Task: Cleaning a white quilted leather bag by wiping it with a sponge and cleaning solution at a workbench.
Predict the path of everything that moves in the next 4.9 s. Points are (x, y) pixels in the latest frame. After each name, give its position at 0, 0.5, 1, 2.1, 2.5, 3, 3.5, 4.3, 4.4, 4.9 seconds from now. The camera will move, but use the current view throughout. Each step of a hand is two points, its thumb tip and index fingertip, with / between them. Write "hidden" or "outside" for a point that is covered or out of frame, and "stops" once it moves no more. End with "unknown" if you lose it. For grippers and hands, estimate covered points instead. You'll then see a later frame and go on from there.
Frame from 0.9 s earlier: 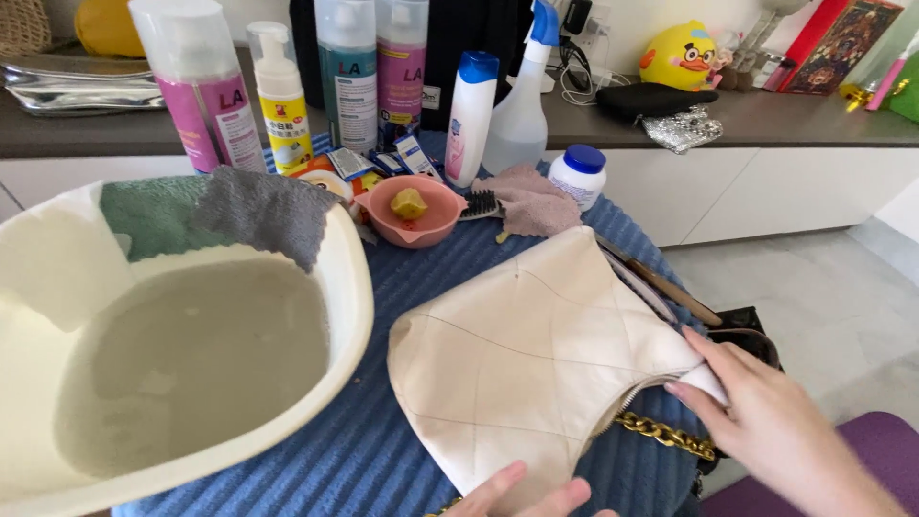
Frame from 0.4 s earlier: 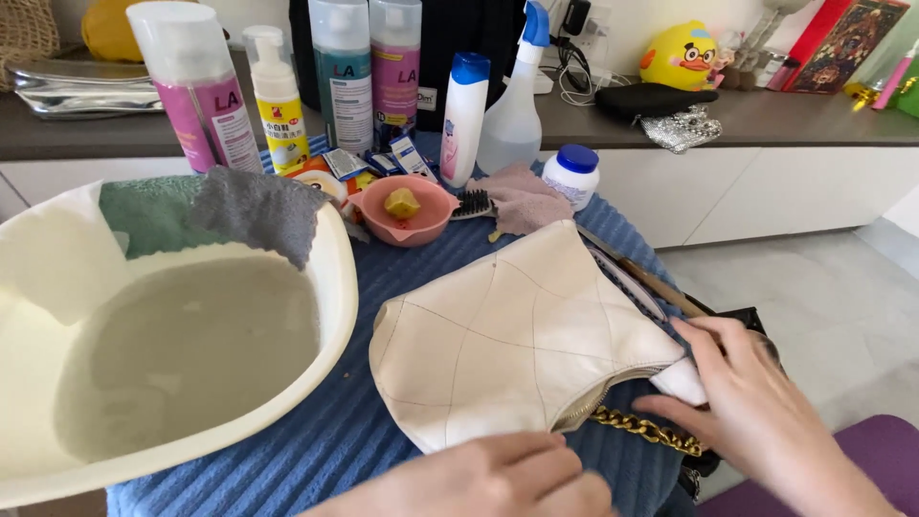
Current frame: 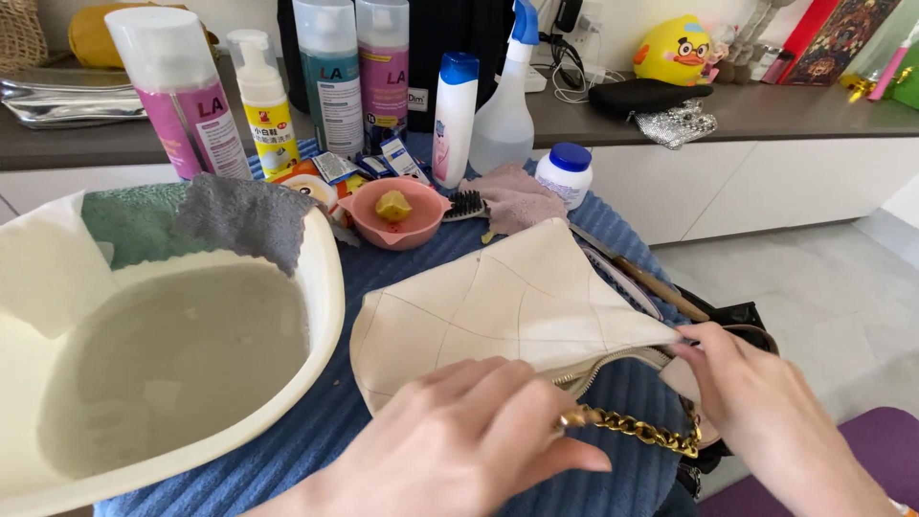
white quilted leather bag with gold chain: (505, 319) (518, 319) (510, 309) (483, 296) (509, 294) (512, 285) (509, 287) (493, 283) stops
left hand: (602, 457)/(544, 424) (503, 350)/(493, 356) (463, 305)/(505, 331) (485, 325)/(502, 331) (436, 292)/(458, 273) (552, 310)/(518, 248) (526, 319)/(517, 265) (519, 325)/(529, 300) (535, 342)/(524, 328) (510, 321)/(518, 307)
right hand: (684, 364)/(683, 336) (645, 396)/(674, 370) (497, 466)/(440, 434) (517, 373)/(544, 395) (447, 329)/(421, 318) (486, 263)/(474, 244) (488, 254)/(457, 275) (504, 327)/(534, 320) (506, 324)/(536, 316) (466, 409)/(460, 288)

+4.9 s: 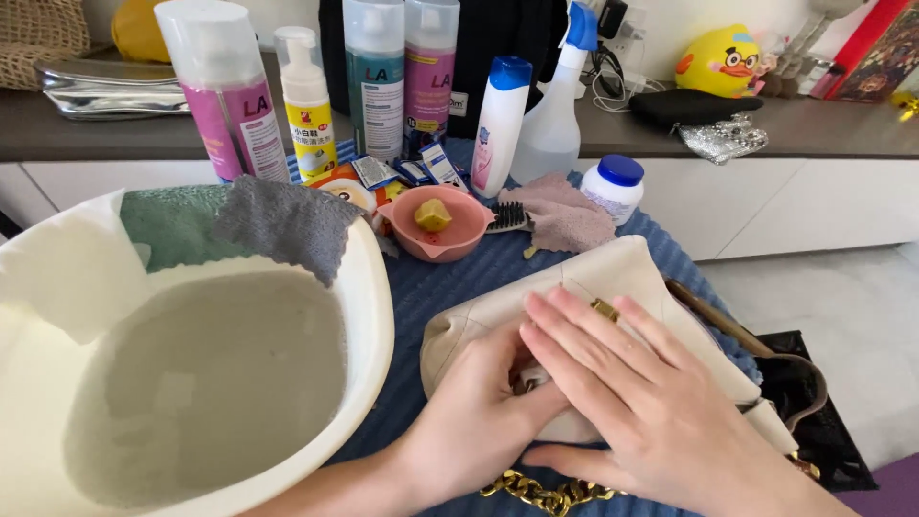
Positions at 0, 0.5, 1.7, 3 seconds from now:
white quilted leather bag with gold chain: (569, 322) (581, 325) (570, 336) (528, 332)
left hand: (585, 370)/(591, 351) (575, 335)/(564, 269) (643, 502)/(632, 430) (687, 428)/(682, 384)
right hand: (524, 462)/(529, 328) (697, 411)/(691, 367) (766, 400)/(769, 408) (670, 456)/(706, 399)

